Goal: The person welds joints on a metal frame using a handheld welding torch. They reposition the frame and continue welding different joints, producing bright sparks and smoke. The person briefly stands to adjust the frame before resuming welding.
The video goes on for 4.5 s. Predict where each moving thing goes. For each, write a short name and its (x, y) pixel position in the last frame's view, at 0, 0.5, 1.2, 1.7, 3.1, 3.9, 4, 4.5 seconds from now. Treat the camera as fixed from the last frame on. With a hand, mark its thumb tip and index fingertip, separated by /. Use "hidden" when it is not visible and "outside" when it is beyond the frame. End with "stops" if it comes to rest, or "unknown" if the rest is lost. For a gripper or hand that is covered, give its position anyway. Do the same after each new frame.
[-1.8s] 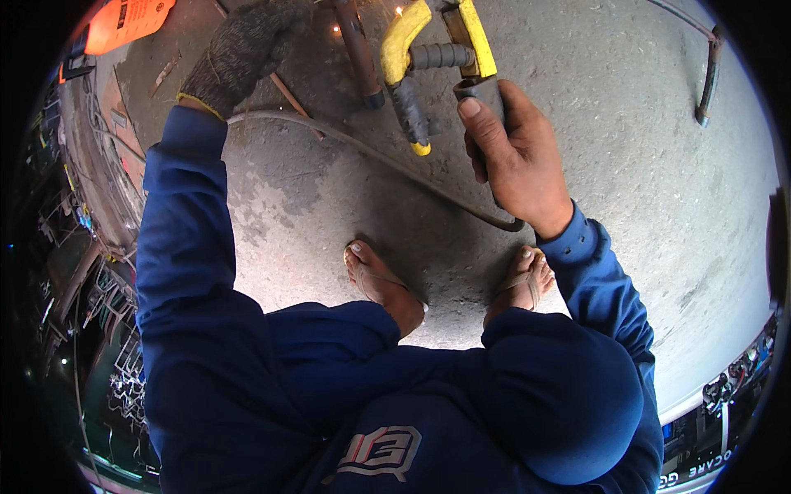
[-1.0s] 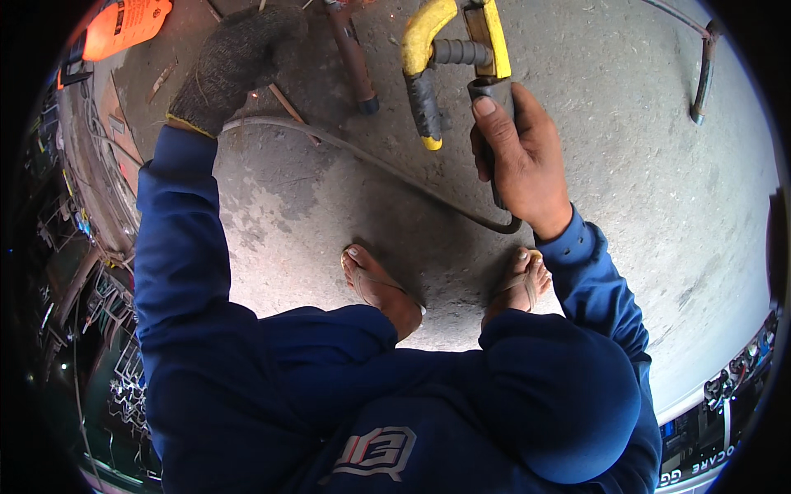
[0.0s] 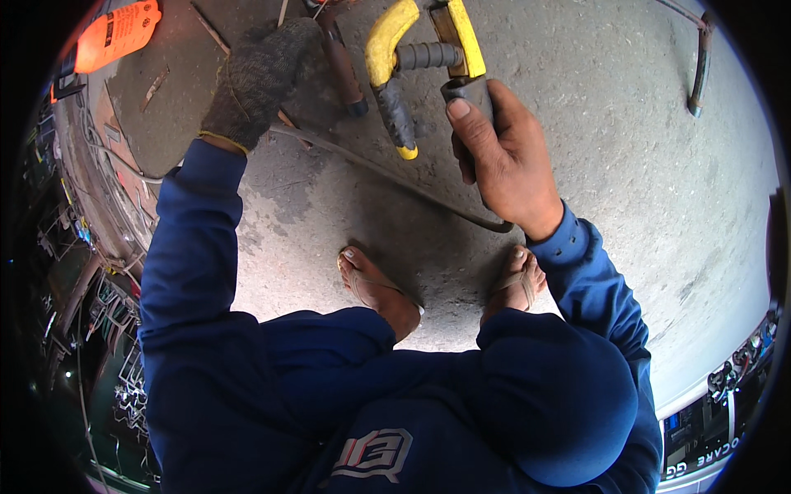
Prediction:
yellow welding electrode holder: (465, 59) (458, 59) (452, 56) (460, 54) (450, 62) (452, 64) (455, 64) (449, 65)
tan welding rod: (283, 15) (305, 28) (313, 22) (309, 25) (302, 26) (295, 27) stops
left hand: (300, 67)/(313, 30) (335, 50)/(348, 32) (338, 51)/(351, 31) (334, 48)/(345, 33) (330, 41)/(337, 32) (305, 61)/(326, 30) (304, 62)/(326, 27) (296, 62)/(313, 31)
right hand: (449, 106)/(461, 114) (441, 108)/(463, 118) (434, 106)/(460, 116) (440, 106)/(461, 109) (431, 114)/(465, 116) stops

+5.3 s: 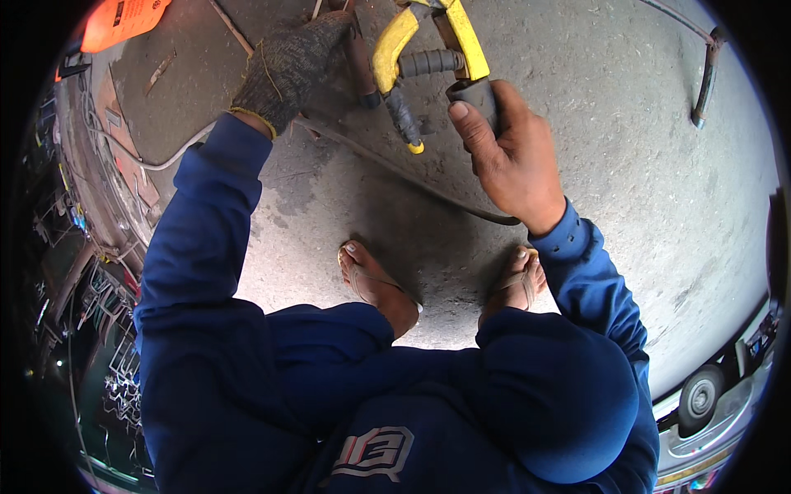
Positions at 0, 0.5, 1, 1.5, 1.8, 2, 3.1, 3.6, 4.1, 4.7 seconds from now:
left hand: (326, 41)/(342, 19) (325, 42)/(335, 33) (325, 42)/(340, 22) (322, 51)/(328, 34) (319, 52)/(329, 27) (322, 48)/(335, 14) (324, 44)/(344, 9) (322, 39)/(341, 13) (327, 42)/(335, 15) (337, 40)/(347, 29)
right hand: (449, 111)/(475, 110) (443, 110)/(468, 105) (450, 113)/(473, 111) (446, 113)/(462, 112) (458, 105)/(478, 109) (453, 105)/(474, 108) (445, 103)/(470, 105) (443, 106)/(469, 106) (447, 104)/(471, 108) (443, 104)/(463, 99)

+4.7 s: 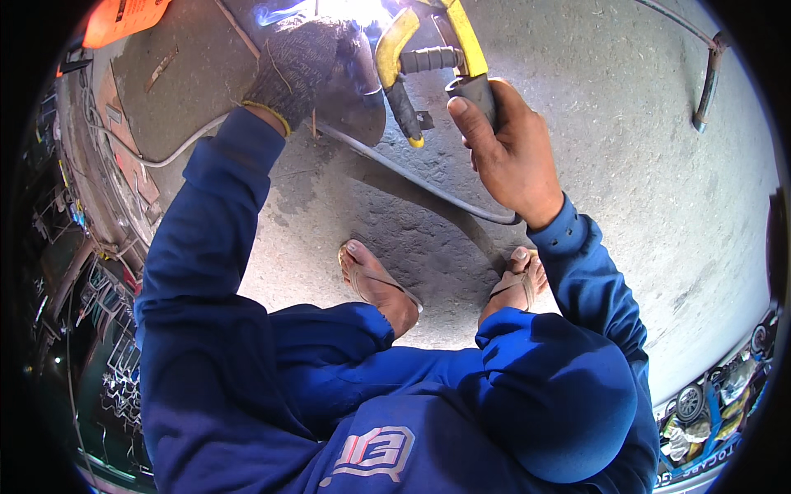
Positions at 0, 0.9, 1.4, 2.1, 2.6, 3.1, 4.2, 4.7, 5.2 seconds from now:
yellow welding electrode holder: (467, 59) (464, 61) (465, 62) (489, 77) (527, 103) (551, 107) (589, 106) (456, 108) (518, 129)
tan welding rod: (316, 12) (317, 13) (316, 14) (270, 50) (237, 41) hidden (224, 84) (241, 71) (189, 262)
thin bare metal wire: hidden hidden hidden (314, 41) (289, 29) hidden hidden hidden hidden
left hand: (341, 38)/(351, 28) (343, 39)/(356, 21) (328, 38)/(340, 16) (298, 73)/(299, 65) (270, 54)/(274, 45) (309, 25)/(309, 20) (211, 68)/(237, 55) (241, 92)/(252, 80) (199, 277)/(199, 255)
right hand: (448, 105)/(468, 100) (448, 107)/(472, 109) (447, 108)/(473, 108) (470, 126)/(491, 123) (530, 168)/(531, 156) (562, 174)/(562, 170) (584, 161)/(580, 160) (500, 161)/(504, 132) (533, 169)/(534, 155)

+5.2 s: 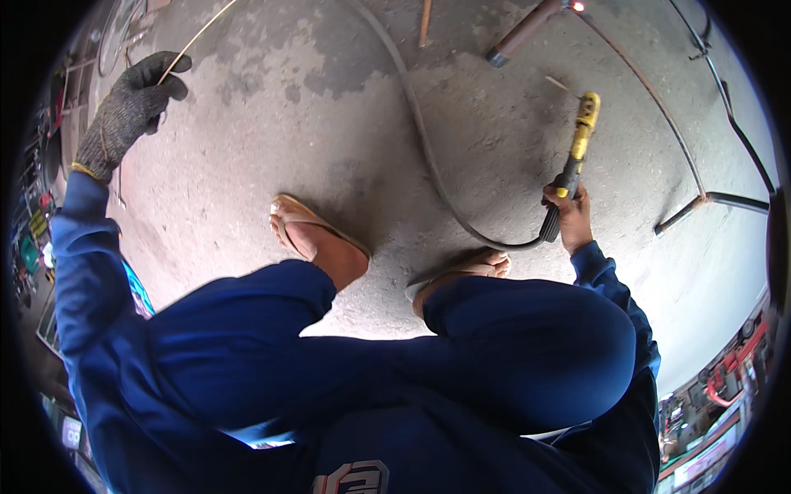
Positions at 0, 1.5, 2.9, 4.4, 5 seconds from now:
right hand: (547, 189)/(550, 180) (170, 111)/(185, 124) unknown

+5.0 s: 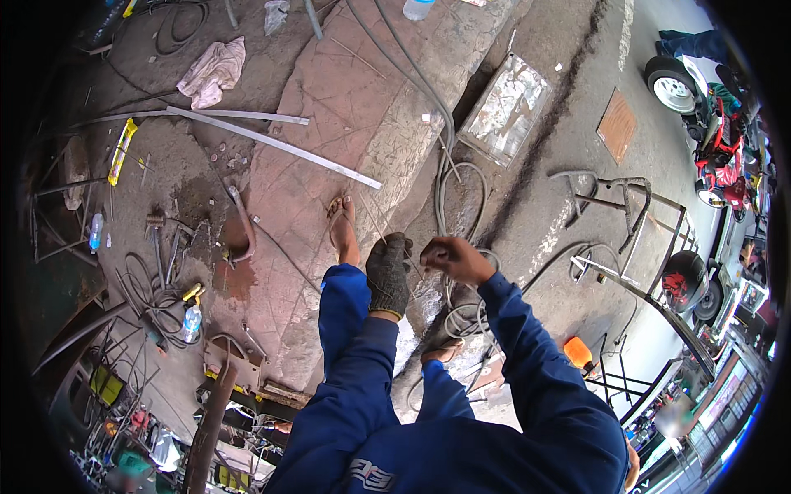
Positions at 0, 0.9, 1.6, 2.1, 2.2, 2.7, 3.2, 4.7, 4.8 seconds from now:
tan welding rod: (389, 247) (329, 215) (534, 406) (577, 454) (582, 452) (579, 477) (567, 468) (591, 371) (589, 370)
tan welding rod: (360, 58) (355, 122) (535, 421) (582, 466) (589, 461) (585, 481) (569, 474) (590, 368) (588, 369)
thin bare metal wire: hidden hidden hidden hidden (587, 448) (572, 461) (561, 470) (582, 371) (582, 371)
left hand: (398, 237)/(402, 239) (340, 201)/(340, 201) (540, 399)/(542, 404) (573, 458)/(569, 459) (575, 458)/(572, 458) (575, 483)/(573, 479) (562, 473)/(560, 471) (586, 375)/(587, 369) (584, 373)/(587, 366)
right hand: (425, 262)/(423, 260) (370, 172)/(369, 172) (508, 438)/(498, 438) (538, 479)/(537, 474) (533, 482)/(531, 479) (571, 478)/(569, 475) (557, 474)/(556, 472) (562, 388)/(566, 385) (560, 388)/(561, 385)

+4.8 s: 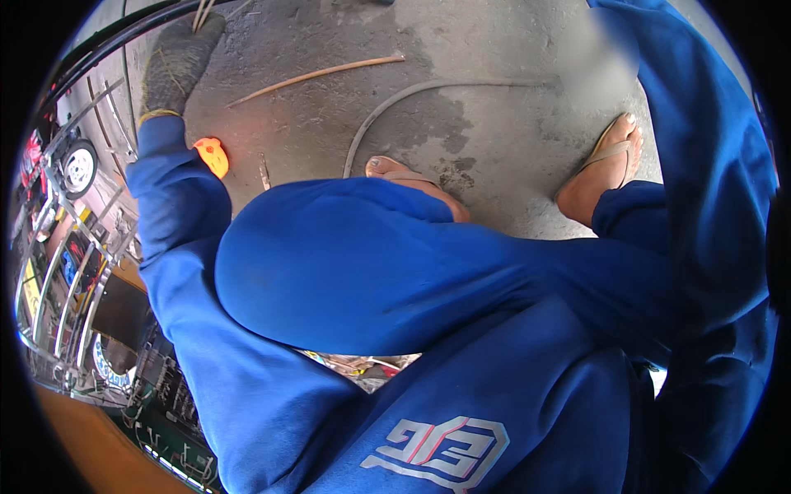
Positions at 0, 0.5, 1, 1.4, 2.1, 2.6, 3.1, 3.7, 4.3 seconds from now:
yellow welding electrode holder: hidden outside outside outside (367, 17) (342, 27) (327, 32) (321, 27) (321, 24)
tan welding rod: (199, 17) outside outside outside outside outside outside stops
tan welding rod: (205, 16) outside outside outside outside outside outside stops
thin bare metal wire: (241, 8) outside outside (242, 2) outside outside outside stops
left hand: (220, 26)/(206, 30) (225, 14)/(215, 11) (218, 16)/(209, 12) (216, 12)/(204, 11) (229, 5)/outside (231, 12)/(223, 13) (236, 5)/(218, 7) (237, 10)/(221, 8) (238, 12)/(228, 4)
right hand: outside outside/(419, 10) outside (345, 23)/(353, 20) (330, 45)/(341, 48) (317, 46)/(311, 58) (306, 59)/(306, 66) (299, 51)/(300, 58) (299, 51)/(302, 59)

